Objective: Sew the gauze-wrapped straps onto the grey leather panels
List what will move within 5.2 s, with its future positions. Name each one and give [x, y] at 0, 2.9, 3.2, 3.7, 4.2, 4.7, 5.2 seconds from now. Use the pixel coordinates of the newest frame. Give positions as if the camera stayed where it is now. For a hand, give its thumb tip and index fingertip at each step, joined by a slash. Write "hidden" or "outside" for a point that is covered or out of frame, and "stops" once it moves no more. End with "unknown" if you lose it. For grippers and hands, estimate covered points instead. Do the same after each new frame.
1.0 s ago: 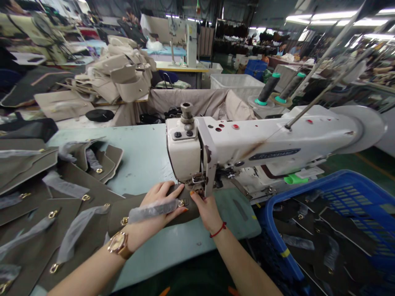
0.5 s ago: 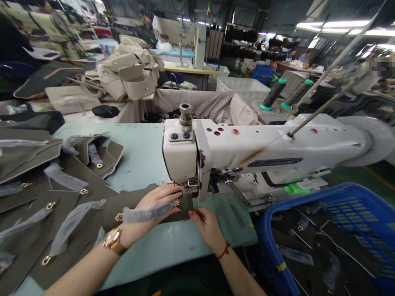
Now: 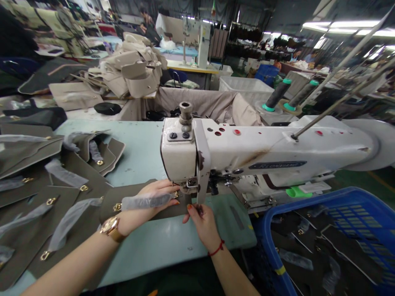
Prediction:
grey leather panel with gauze-wrapped strap: [145, 204] [149, 227] [152, 227] [150, 226] [160, 237] [163, 243] [181, 242]
small dark thread snips: [199, 210] [199, 211] [201, 209] [184, 204] [190, 203] [191, 202] [196, 200]
left hand: [176, 200]/[181, 193] [186, 193]/[192, 202] [184, 199]/[187, 212] [180, 184]/[186, 179] [186, 188]/[189, 189] stops
right hand: [189, 205]/[186, 220] [189, 207]/[189, 223] [193, 204]/[190, 216] [176, 197]/[175, 209] [181, 199]/[182, 211] [183, 197]/[181, 207] [186, 196]/[182, 202]

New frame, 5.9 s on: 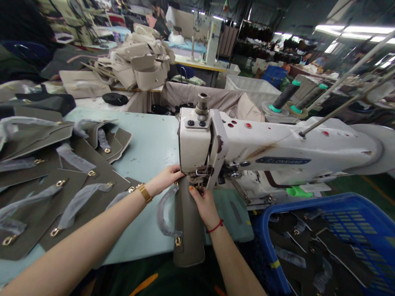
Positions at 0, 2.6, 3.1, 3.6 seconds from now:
grey leather panel with gauze-wrapped strap: [187, 220] [145, 227] [151, 181] [179, 171]
grey leather panel with gauze-wrapped strap: [117, 202] [117, 202] [97, 225] [138, 224]
small dark thread snips: [201, 191] [312, 202] [176, 178] [183, 219]
left hand: [187, 173]/[188, 174] [147, 204]/[147, 194] [109, 215]/[101, 204] [142, 225]/[146, 218]
right hand: [191, 188]/[188, 193] [260, 199]/[254, 198] [163, 180]/[164, 181] [170, 220]/[174, 211]

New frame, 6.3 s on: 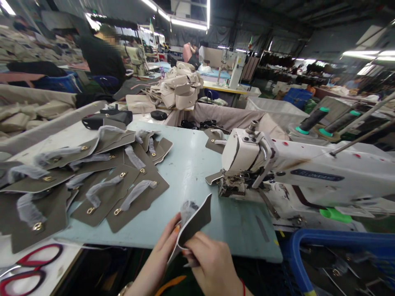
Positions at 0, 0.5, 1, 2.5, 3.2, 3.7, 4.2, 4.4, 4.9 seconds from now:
grey leather panel with gauze-wrapped strap: [191, 226] [194, 259] [194, 248] [197, 264] [196, 265] [179, 213] [192, 224] [199, 191] [213, 173]
small dark thread snips: hidden hidden [250, 217] hidden hidden [232, 225] [224, 216] [221, 213] hidden
left hand: [181, 238]/[186, 222] [188, 248]/[198, 241] [169, 226]/[176, 232] [180, 233]/[184, 245] [186, 243]/[192, 246] [178, 248]/[187, 234] [189, 237]/[194, 239] [207, 205]/[206, 205] [220, 179]/[218, 179]
right hand: [186, 250]/[184, 253] [200, 250]/[201, 254] [246, 217]/[234, 222] [219, 253]/[218, 264] [193, 244]/[193, 250] [224, 219]/[216, 221] [204, 234]/[204, 246] [213, 209]/[211, 218] [225, 190]/[222, 203]

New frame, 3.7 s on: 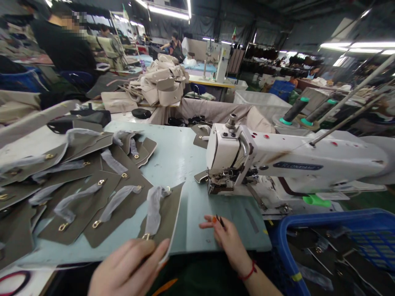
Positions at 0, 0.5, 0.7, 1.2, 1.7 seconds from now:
grey leather panel with gauze-wrapped strap: [160, 220] [180, 228] [186, 192] [199, 172] [201, 178]
small dark thread snips: [221, 223] [212, 215] [209, 213] hidden hidden
left hand: [158, 260]/[169, 243] [176, 242]/[183, 242] [195, 206]/[194, 205] [207, 177]/[206, 177] [209, 187]/[208, 189]
right hand: [212, 219]/[205, 221] [191, 237]/[192, 250] [201, 210]/[199, 219] [213, 188]/[210, 202] [212, 191]/[208, 203]

